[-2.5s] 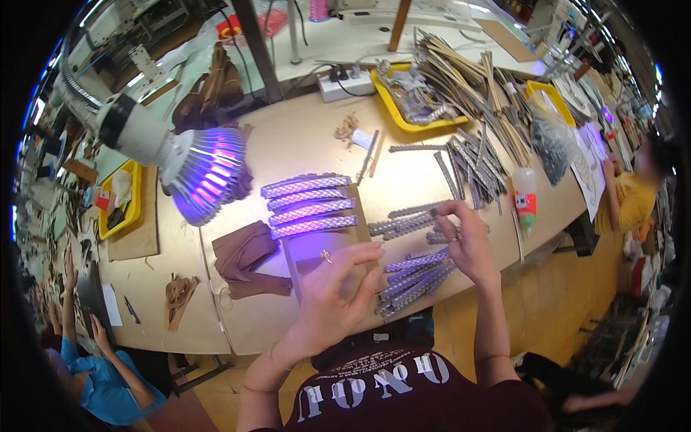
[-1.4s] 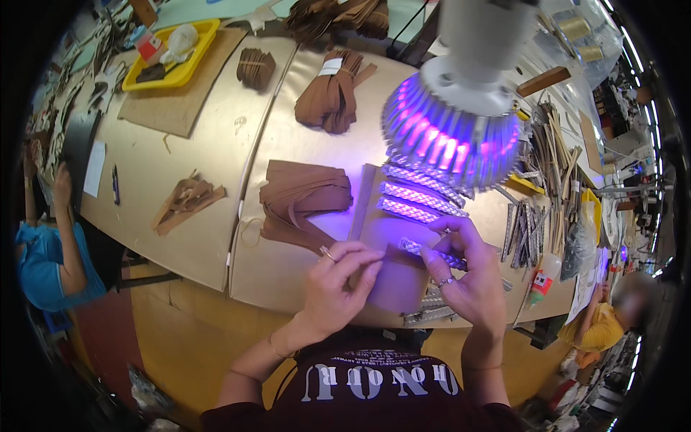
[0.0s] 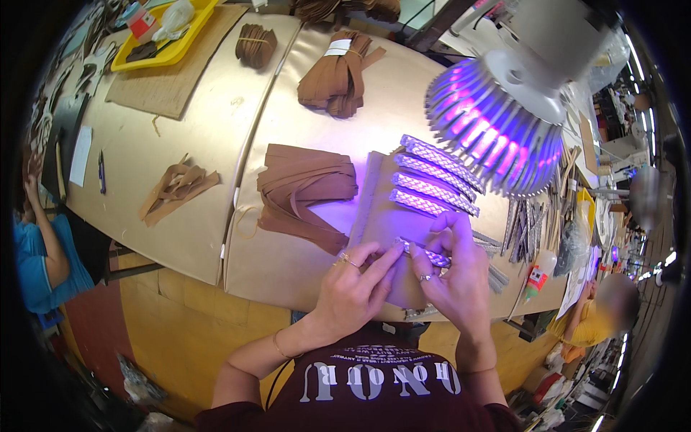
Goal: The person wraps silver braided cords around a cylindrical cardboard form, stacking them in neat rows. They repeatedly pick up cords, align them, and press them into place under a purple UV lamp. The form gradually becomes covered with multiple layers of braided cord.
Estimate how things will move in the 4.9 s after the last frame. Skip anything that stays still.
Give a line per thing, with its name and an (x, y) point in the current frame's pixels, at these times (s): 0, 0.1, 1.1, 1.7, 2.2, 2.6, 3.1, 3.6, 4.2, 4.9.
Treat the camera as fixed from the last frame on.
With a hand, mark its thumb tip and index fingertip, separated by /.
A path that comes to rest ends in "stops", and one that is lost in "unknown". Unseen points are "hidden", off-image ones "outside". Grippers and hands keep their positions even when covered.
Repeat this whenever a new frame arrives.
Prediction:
silver braided cord: (425, 254) (432, 256) (392, 248) (407, 252) (401, 250) (428, 190) (439, 192) stops
silver braided cord: hidden hidden hidden hidden hidden hidden hidden (439, 275) (468, 282) (465, 274)
left hand: (389, 271)/(399, 244) (385, 270)/(396, 245) (357, 266)/(370, 233) (410, 309)/(411, 251) (405, 318)/(387, 227) (411, 288)/(387, 201) (342, 238)/(346, 217) (408, 299)/(422, 293) (449, 294)/(468, 269) (324, 239)/(326, 225)
right hand: (412, 246)/(432, 228) (432, 257)/(450, 245) (420, 253)/(423, 268) (429, 253)/(422, 260) (423, 247)/(418, 254) (469, 206)/(456, 216) (470, 220)/(469, 225) (444, 280)/(450, 272) (460, 286)/(471, 279) (431, 273)/(444, 259)

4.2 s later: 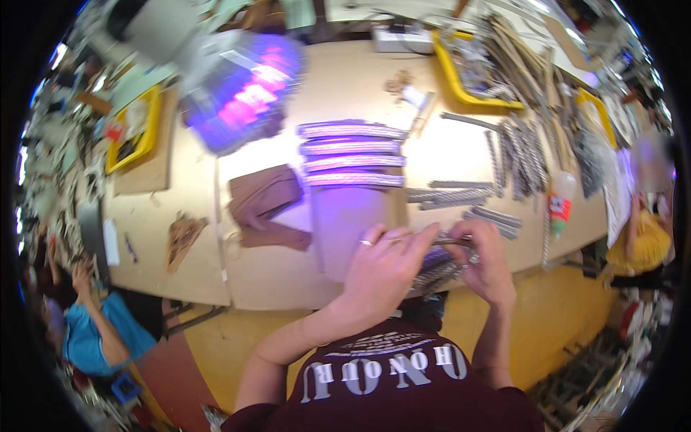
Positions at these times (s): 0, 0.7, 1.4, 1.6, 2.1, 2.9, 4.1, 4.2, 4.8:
silver braided cord: (451, 240) (437, 234) (423, 228) stops
brown fabric strip: hidden (294, 234) (247, 261) (269, 276) (333, 280) (349, 215) (358, 209) stops
brown fabric strip: hidden hidden hidden hidden hidden (303, 225) (322, 272) (332, 273) (364, 243)
left hand: (424, 260)/(433, 226) (302, 242)/(299, 229) (231, 264)/(233, 261) (253, 278)/(259, 270) (283, 270)/(301, 262) (322, 216)/(323, 225) (286, 256)/(311, 212) (278, 257)/(296, 227) (328, 246)/(326, 234)
right hand: (449, 247)/(455, 235) (388, 242)/(391, 223) (273, 288)/(264, 259) (279, 286)/(265, 266) (331, 269)/(325, 272) (378, 212)/(374, 210) (346, 287)/(350, 272) (356, 278)/(354, 261) (407, 251)/(408, 196)

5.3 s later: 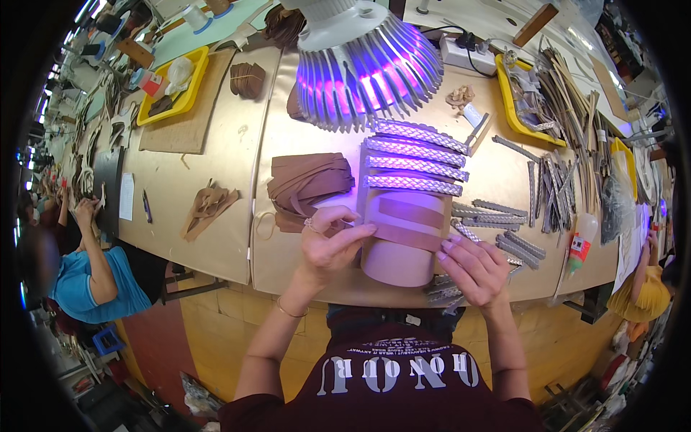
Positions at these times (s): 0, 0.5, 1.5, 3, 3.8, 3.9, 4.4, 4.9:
brown fabric strip: hidden hidden (338, 228) (404, 269) (403, 261) stops
left hand: (365, 234)/(372, 226) (357, 228)/(379, 208) (350, 246)/(347, 236) (370, 266)/(362, 249) (348, 249)/(342, 236) (338, 246)/(333, 233) (327, 241)/(323, 225) (349, 273)/(354, 269)
right hand: (451, 259)/(443, 251) (442, 236)/(451, 219) (386, 279)/(381, 263) (437, 276)/(434, 255) (460, 254)/(470, 237) (465, 252)/(472, 239) (461, 259)/(468, 247) (470, 302)/(474, 286)

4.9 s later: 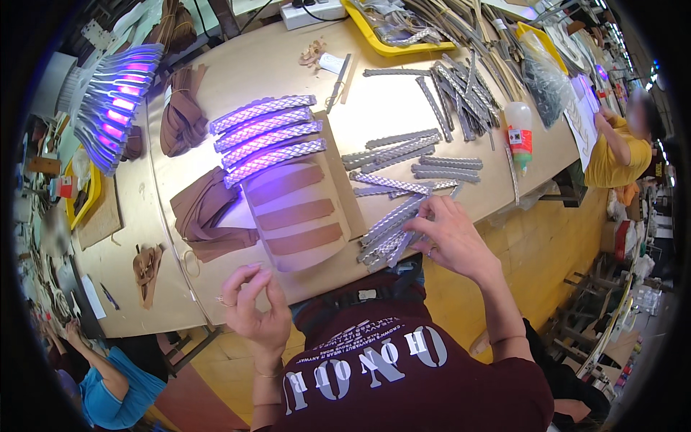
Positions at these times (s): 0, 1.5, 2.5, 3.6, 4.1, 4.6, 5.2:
silver braided cord: (408, 235) (402, 137) (235, 148) (291, 181) (295, 190) stops
silver braided cord: hidden (407, 206) (283, 240) stops
left hand: (266, 275)/(264, 271) (376, 207)/(367, 162) (193, 177)/(177, 158) (273, 222)/(264, 206) (294, 229)/(280, 206) stops
right hand: (419, 247)/(413, 230) (425, 156)/(403, 142) (285, 154)/(270, 101) (293, 175)/(294, 149) (286, 186)/(294, 160) (289, 186)/(296, 153) (292, 186)/(302, 147)

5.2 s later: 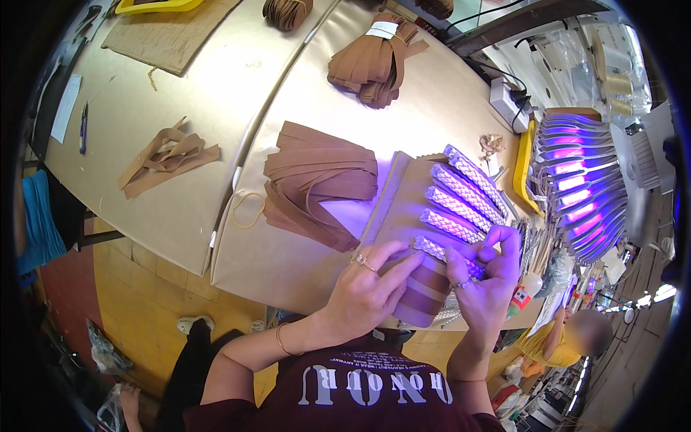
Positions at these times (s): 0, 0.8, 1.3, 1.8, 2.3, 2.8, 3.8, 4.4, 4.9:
silver braided cord: (446, 256) (448, 259) (431, 249) (421, 247) (414, 245) (412, 242) (464, 260) (470, 199) (475, 189)
left hand: (399, 276)/(419, 255) (389, 259)/(408, 241) (366, 247)/(384, 227) (357, 243)/(371, 219) (347, 247)/(367, 220) (353, 239)/(367, 213) (438, 254)/(445, 239) (427, 180)/(431, 170) (354, 223)/(360, 204)
right hand: (447, 252)/(477, 235) (464, 270)/(471, 267) (454, 256)/(448, 264) (448, 256)/(434, 255) (439, 252)/(432, 256) (435, 250)/(430, 250) (480, 265)/(471, 268) (493, 214)/(483, 223) (511, 225)/(512, 225)

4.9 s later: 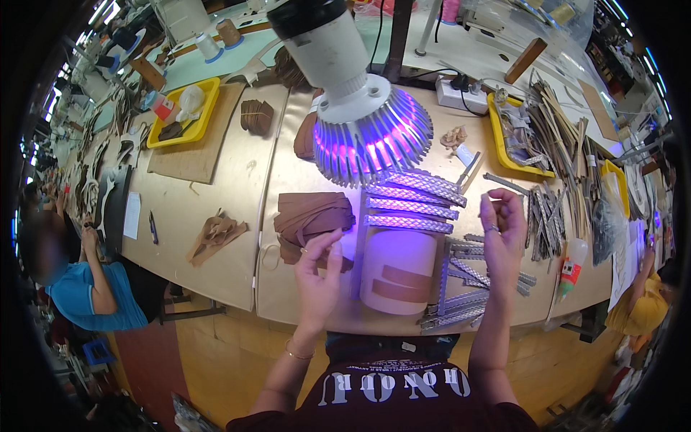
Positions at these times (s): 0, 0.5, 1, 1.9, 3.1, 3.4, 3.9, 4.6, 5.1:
silver braided cord: hidden hidden hidden (456, 275) (406, 228) (416, 242) (413, 258) stops
brown fabric strip: (406, 278) (406, 277) (408, 277) (409, 255) (409, 255) (409, 255) hidden hidden hidden
left hand: (338, 246)/(340, 232) (383, 282)/(379, 260) (385, 275)/(379, 264) (328, 251)/(328, 237) (393, 237)/(401, 226) (390, 255)/(387, 233) (391, 280)/(387, 258) (396, 287)/(393, 261) (395, 281)/(386, 250)

